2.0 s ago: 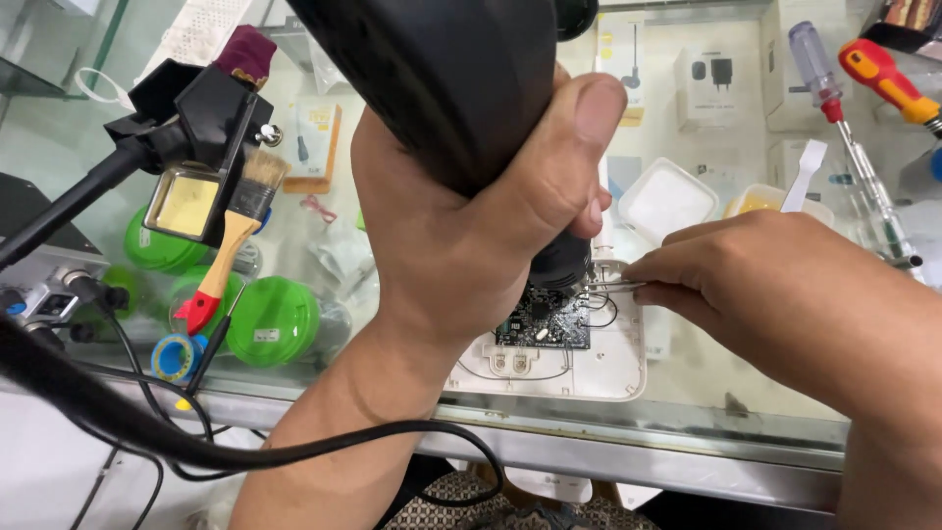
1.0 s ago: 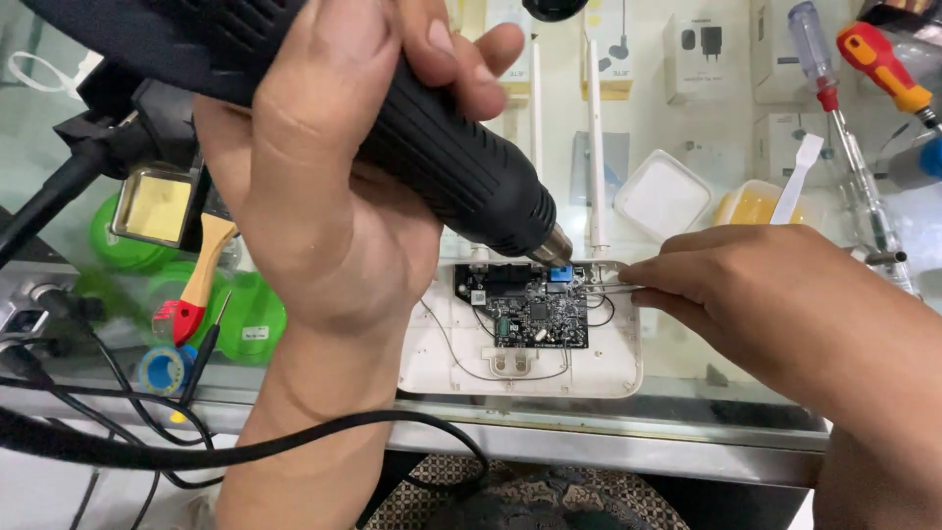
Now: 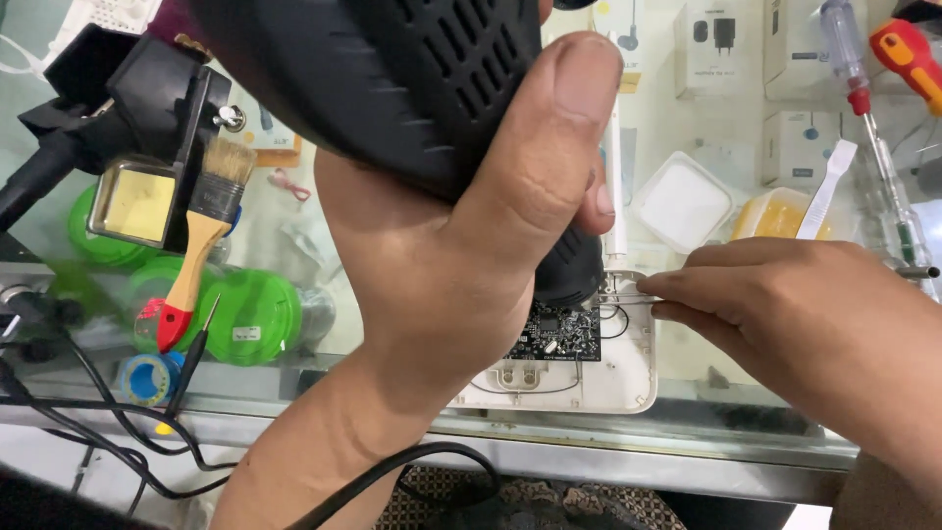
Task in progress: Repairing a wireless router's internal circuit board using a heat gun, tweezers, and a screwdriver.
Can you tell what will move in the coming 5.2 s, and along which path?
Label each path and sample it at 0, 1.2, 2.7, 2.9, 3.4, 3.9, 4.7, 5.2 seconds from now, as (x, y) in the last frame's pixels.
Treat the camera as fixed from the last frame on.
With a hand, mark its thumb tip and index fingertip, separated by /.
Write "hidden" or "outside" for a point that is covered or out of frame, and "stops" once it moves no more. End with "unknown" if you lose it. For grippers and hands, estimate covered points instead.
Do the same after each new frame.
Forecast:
black heat gun: (434, 103) (455, 120) (454, 123) (455, 127) (455, 128) (449, 128) (402, 131) (440, 147)
metal tweezers: (636, 297) (638, 296) (637, 296) (638, 298) (638, 298) (642, 302) (699, 252) (699, 266)
left hand: (373, 97)/(381, 101) (383, 139)/(390, 133) (384, 144)/(390, 129) (386, 145)/(393, 129) (390, 148)/(396, 129) (395, 151)/(402, 128) (408, 148)/(416, 123) (411, 149)/(420, 120)
right hand: (665, 316)/(650, 287) (660, 310)/(643, 284) (660, 309)/(645, 286) (664, 309)/(647, 285) (663, 310)/(649, 285) (669, 311)/(651, 285) (717, 269)/(702, 238) (709, 283)/(691, 255)

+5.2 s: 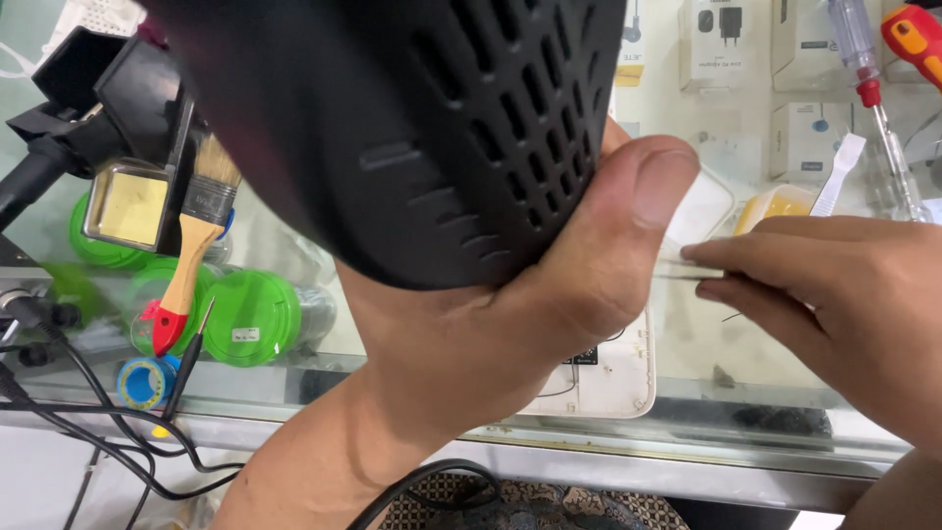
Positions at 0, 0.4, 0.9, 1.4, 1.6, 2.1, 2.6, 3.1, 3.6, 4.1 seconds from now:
black heat gun: (434, 147) (413, 147) (375, 150) (373, 143) (408, 144) (379, 120) (150, 189) outside outside outside
metal tweezers: (695, 271) (671, 307) (671, 310) (672, 306) (672, 305) (679, 294) (792, 230) (826, 422) (840, 433) hidden
left hand: (404, 151)/(413, 120) (406, 153)/(416, 120) (408, 152)/(418, 116) (406, 153)/(419, 113) (405, 156)/(418, 114) (426, 211)/(468, 38) unknown
right hand: (706, 287)/(688, 258) (685, 313)/(665, 291) (689, 318)/(674, 297) (691, 314)/(677, 293) (691, 313)/(677, 291) (690, 305)/(676, 280) (809, 247)/(801, 230) (838, 428)/(825, 381) (707, 511)/(678, 461) outside

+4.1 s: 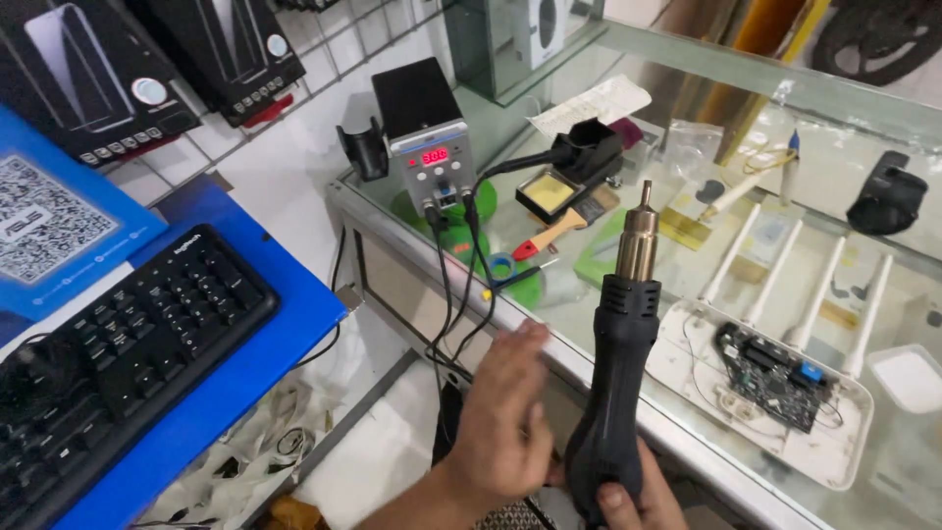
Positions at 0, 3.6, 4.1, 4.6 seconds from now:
black heat gun: (618, 375) (373, 134) stops
left hand: (567, 414)/(565, 384) (416, 162)/(421, 123) (431, 190)/(428, 137) (633, 354)/(640, 336)

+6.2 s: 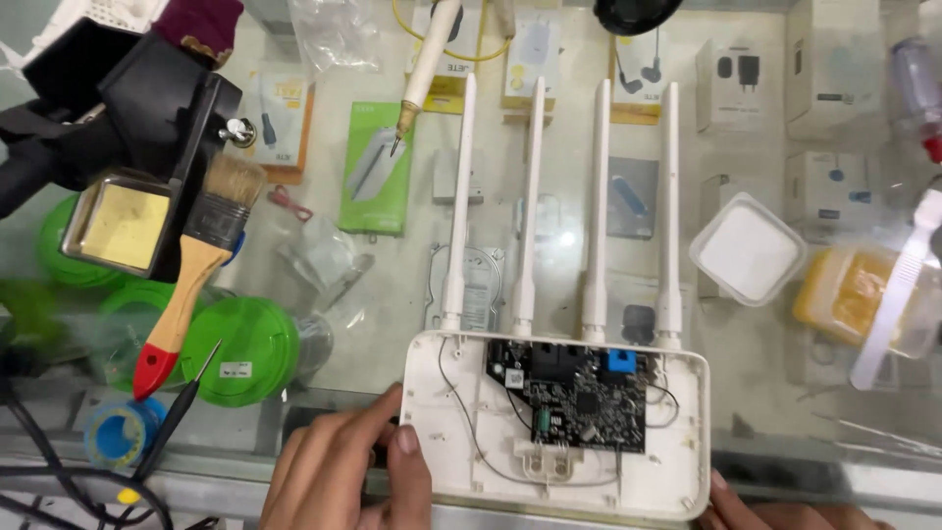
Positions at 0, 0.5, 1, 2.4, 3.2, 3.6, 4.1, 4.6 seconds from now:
metal tweezers: (892, 442) (892, 442) hidden (525, 417) (531, 421) (534, 421) (448, 428) (404, 482)
left hand: (393, 428)/(403, 389) (362, 428)/(370, 394) outside (518, 450)/(523, 453) (492, 450)/(529, 438) (482, 443)/(532, 434) (484, 451)/(482, 424) (417, 521)/(410, 489)

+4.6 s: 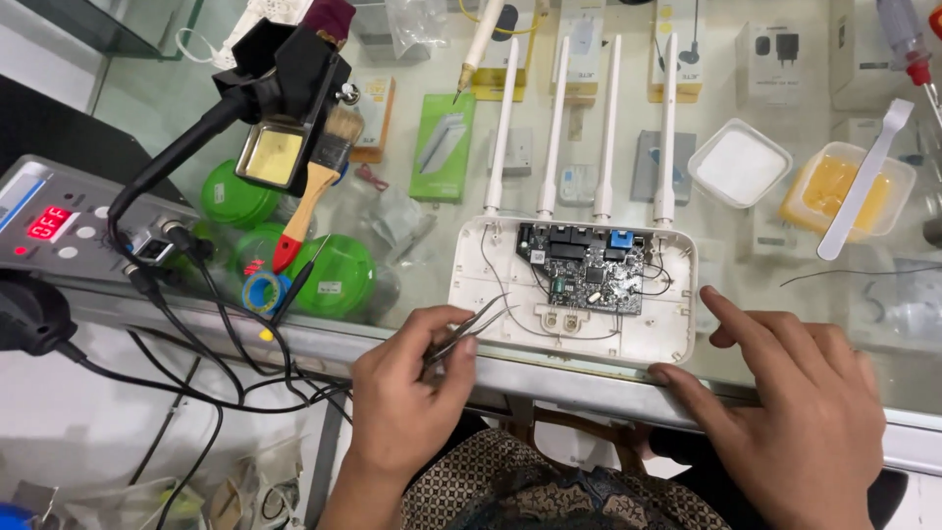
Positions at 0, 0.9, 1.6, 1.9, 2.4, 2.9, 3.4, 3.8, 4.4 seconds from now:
metal tweezers: (459, 333) (824, 330) stops
red and orange screwdriver: outside outside outside outside outside outside (879, 126) (791, 200) (589, 226)
right hand: (659, 363)/(711, 295) (866, 359)/(864, 327) outside (899, 276)/(907, 204) (891, 479)/(903, 326) outside unknown

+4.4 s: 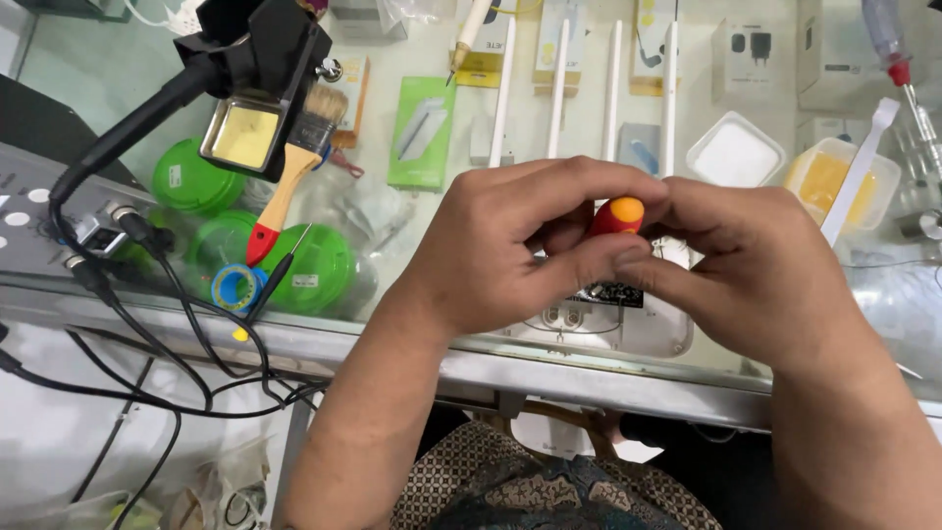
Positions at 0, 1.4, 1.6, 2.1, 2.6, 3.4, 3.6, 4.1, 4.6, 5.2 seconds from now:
red and orange screwdriver: (617, 221) hidden hidden hidden hidden (651, 196) (818, 110) (821, 105) (769, 136) (772, 326)
left hand: (638, 241)/(656, 192) (665, 302)/(627, 282) (694, 292)/(556, 280) (682, 286)/(568, 294) (614, 284)/(627, 200) (580, 203)/(532, 207) (562, 291)/(564, 280) (575, 289)/(578, 273) outside/(380, 483) (504, 255)/(508, 243)
right hand: (612, 266)/(605, 222) (641, 288)/(636, 299) (589, 303)/(595, 272) (612, 294)/(622, 283) (621, 288)/(584, 287) (621, 244)/(614, 213) (752, 157)/(772, 110) (765, 143)/(776, 98) (705, 188)/(727, 142) (751, 353)/(749, 327)

